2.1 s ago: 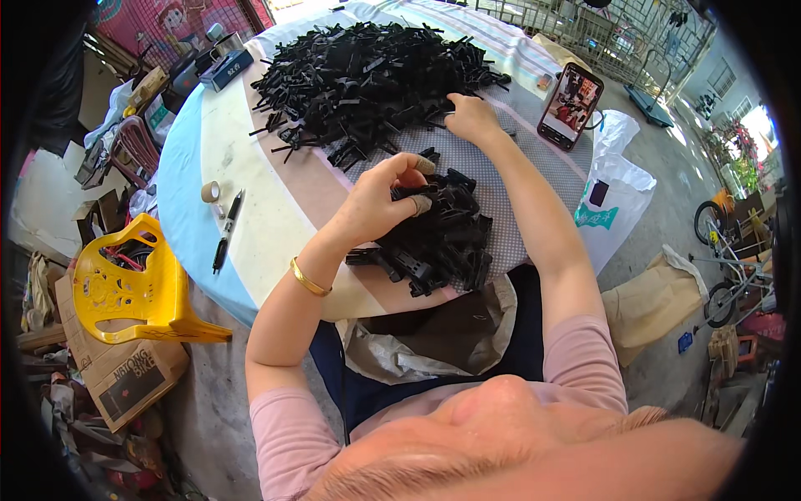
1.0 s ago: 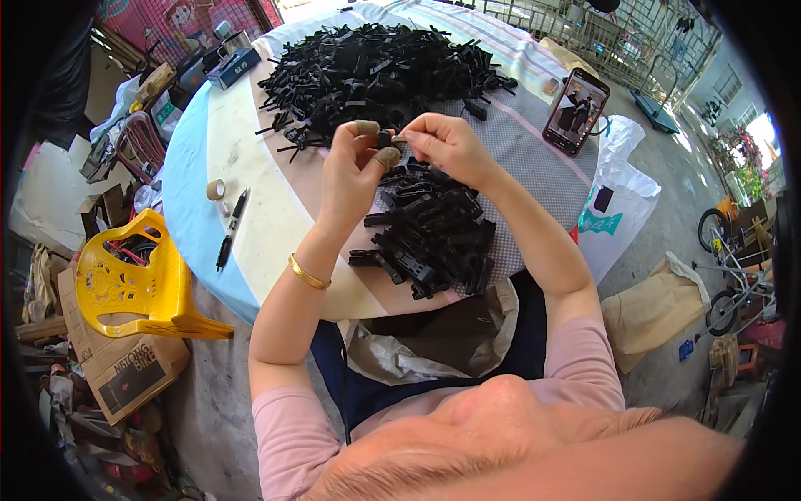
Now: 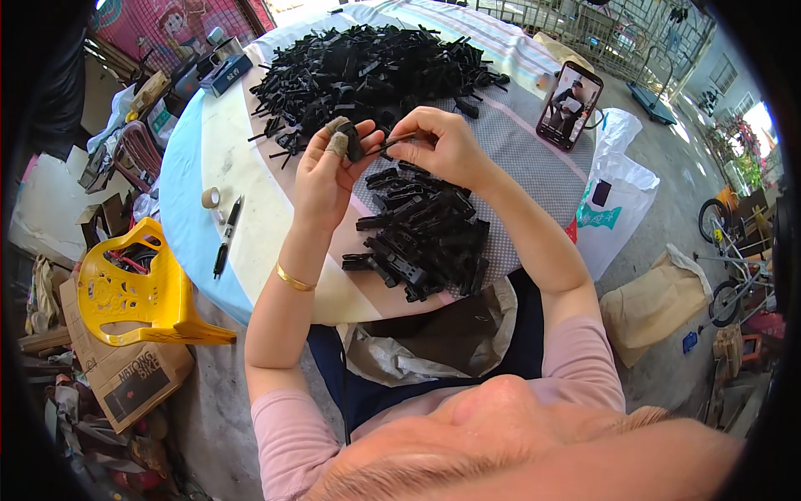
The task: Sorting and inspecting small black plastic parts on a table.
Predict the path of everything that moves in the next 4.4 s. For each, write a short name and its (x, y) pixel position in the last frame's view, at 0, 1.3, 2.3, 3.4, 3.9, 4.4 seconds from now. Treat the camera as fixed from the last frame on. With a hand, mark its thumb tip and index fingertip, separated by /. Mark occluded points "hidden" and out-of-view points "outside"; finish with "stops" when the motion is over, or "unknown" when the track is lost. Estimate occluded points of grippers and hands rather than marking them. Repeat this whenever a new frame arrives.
thin metal trimming blade: (400, 138) (384, 157) (422, 111) (385, 153) stops
small black plastic part: (353, 143) (369, 158) hidden hidden hidden hidden
small black plastic part: hidden hidden (411, 99) (369, 149) (375, 146) (373, 154)
left hand: (342, 135)/(348, 120) (382, 159)/(375, 147) (393, 170)/(377, 130) (387, 160)/(374, 137) (384, 156)/(376, 134) (373, 160)/(369, 144)
right hand: (392, 148)/(394, 139) (387, 153)/(384, 163) (416, 121)/(420, 124) (392, 153)/(384, 155) (391, 151)/(392, 153) (386, 155)/(387, 165)

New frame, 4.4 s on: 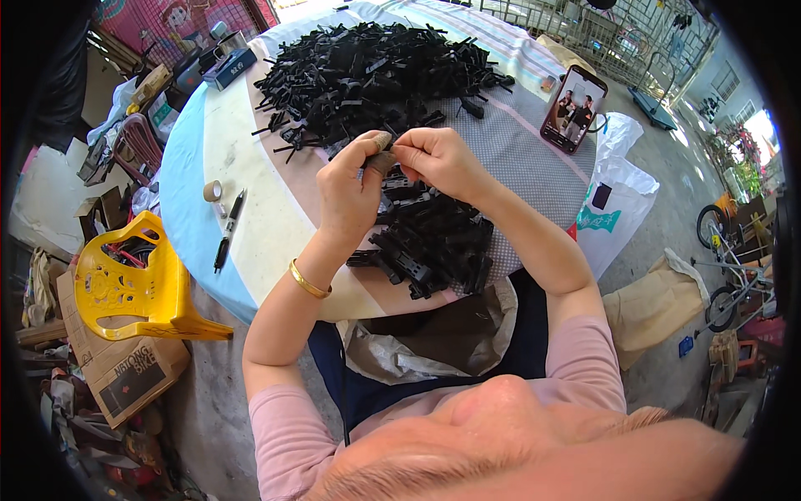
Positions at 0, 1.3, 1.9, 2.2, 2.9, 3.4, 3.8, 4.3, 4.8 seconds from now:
thin metal trimming blade: (390, 150) (396, 145) (392, 146) (475, 101) (435, 110) (412, 129) (390, 148) (389, 151) (388, 155)
small black plastic part: (382, 150) (383, 144) (380, 146) (391, 151) (408, 181) hidden hidden hidden hidden
small black plastic part: (472, 108) (472, 108) (472, 108) (469, 106) (416, 106) (388, 170) (382, 138) (383, 142) (356, 137)
left hand: (382, 157)/(379, 141) (394, 159)/(388, 132) (390, 154)/(383, 138) (397, 160)/(398, 134) (406, 192)/(417, 150) (384, 163)/(402, 141) (393, 157)/(371, 128) (390, 153)/(379, 143) (341, 132)/(350, 116)
right hand: (395, 152)/(395, 162) (401, 146)/(394, 151) (402, 140)/(395, 139) (471, 104)/(475, 95) (425, 119)/(425, 99) (407, 165)/(388, 143) (398, 145)/(395, 147) (397, 147)/(391, 153) (393, 162)/(398, 148)

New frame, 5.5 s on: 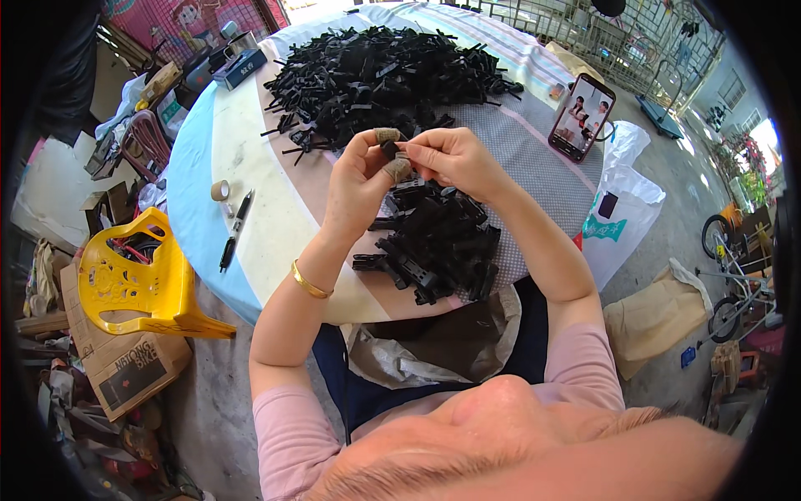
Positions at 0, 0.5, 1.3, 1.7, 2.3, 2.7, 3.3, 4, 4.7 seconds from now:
thin metal trimming blade: (400, 153) (400, 155) (436, 110) (413, 149) (398, 151) (399, 156) (414, 145) (432, 132) (403, 152)
small black plastic part: hidden hidden (416, 114) (397, 147) (385, 148) (391, 149) (387, 156) (425, 157) (398, 146)
left hand: (402, 163)/(394, 139) (396, 162)/(385, 140) (409, 174)/(389, 116) (423, 191)/(406, 126) (401, 160)/(392, 136) (406, 163)/(400, 136) (396, 161)/(388, 144) (409, 175)/(411, 152) (401, 159)/(394, 143)
right hand: (407, 146)/(400, 155) (407, 146)/(402, 155) (422, 129)/(424, 115) (402, 156)/(395, 151) (405, 145)/(392, 150) (407, 154)/(397, 157) (405, 152)/(392, 158) (433, 139)/(425, 135) (411, 151)/(408, 154)

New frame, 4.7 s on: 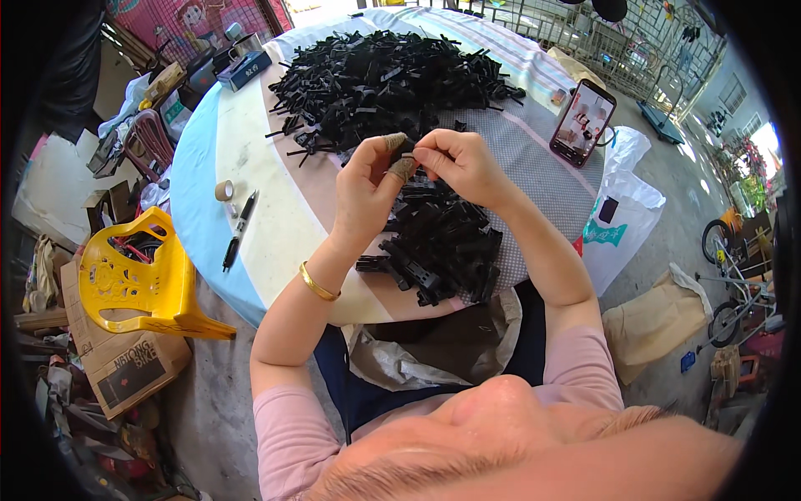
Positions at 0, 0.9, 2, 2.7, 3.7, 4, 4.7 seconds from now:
thin metal trimming blade: (408, 155) (456, 132) (419, 153) (404, 165) (446, 141) (439, 155) (410, 158)
small black plastic part: (403, 149) (421, 191) hidden hidden hidden hidden hidden
small black plastic part: (459, 125) (456, 134) (379, 142) (394, 159) (430, 168) (422, 174) (396, 163)
left hand: (406, 162)/(399, 146) (434, 191)/(439, 184) (386, 156)/(379, 123) (411, 171)/(401, 144) (414, 212)/(412, 135) (418, 189)/(415, 174) (404, 169)/(396, 161)
right hand: (416, 154)/(413, 157) (459, 140)/(463, 129) (411, 163)/(409, 154) (415, 161)/(405, 163) (433, 152)/(427, 146) (427, 168)/(415, 162) (414, 161)/(412, 168)

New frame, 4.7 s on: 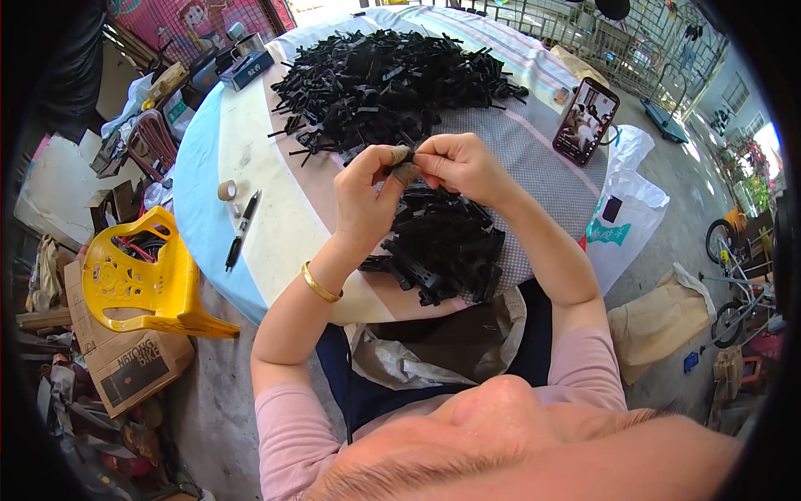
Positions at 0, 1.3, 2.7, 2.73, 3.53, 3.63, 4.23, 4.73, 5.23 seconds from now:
thin metal trimming blade: (412, 158) (427, 133) (419, 137) (424, 134) (445, 138) (447, 143) (418, 145) (454, 119) (442, 134)
small black plastic part: hidden (402, 140) (399, 143) (399, 144) (427, 158) (424, 158) (406, 143) (410, 154) (402, 152)
left hand: (406, 169)/(397, 161) (412, 152)/(398, 123) (410, 154)/(403, 124) (411, 155)/(402, 122) (411, 164)/(423, 152) (413, 160)/(422, 154) (411, 153)/(406, 137) (418, 169)/(411, 142) (408, 150)/(408, 137)
right hand: (416, 160)/(414, 168) (416, 140)/(411, 138) (427, 135)/(418, 142) (431, 131)/(421, 139) (433, 150)/(424, 142) (431, 151)/(422, 142) (423, 144)/(421, 149) (440, 130)/(447, 122) (448, 137)/(450, 134)

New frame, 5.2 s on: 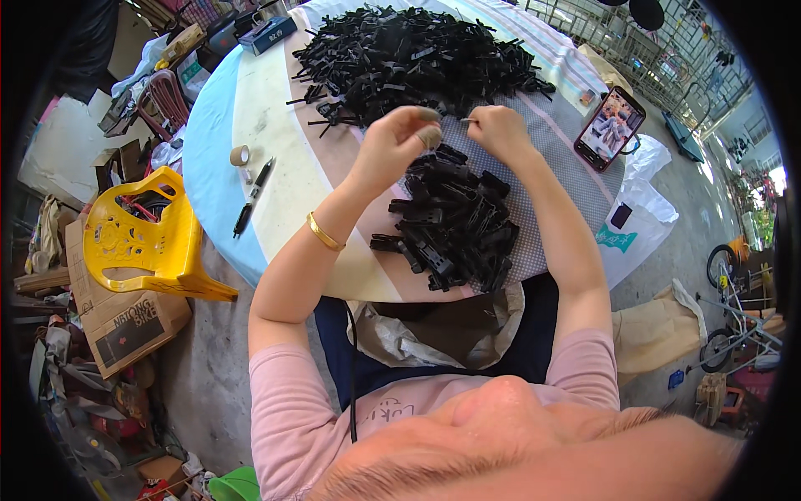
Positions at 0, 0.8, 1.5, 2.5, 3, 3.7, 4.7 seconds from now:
thin metal trimming blade: (467, 120) (438, 129) (451, 122) (452, 129) (446, 133) (494, 102) (444, 124)
small black plastic part: hidden (425, 124) (428, 132) (439, 126) (435, 130) (457, 193) hidden
left hand: (434, 134)/(435, 120) (440, 138)/(437, 116) (439, 145)/(426, 101) (446, 146)/(436, 135) (438, 142)/(433, 127) (470, 210)/(479, 190) (434, 135)/(434, 102)
right hand: (472, 124)/(474, 121) (449, 129)/(437, 129) (446, 132)/(444, 129) (458, 129)/(450, 128) (449, 137)/(447, 139) (496, 103)/(498, 97) (456, 121)/(444, 118)

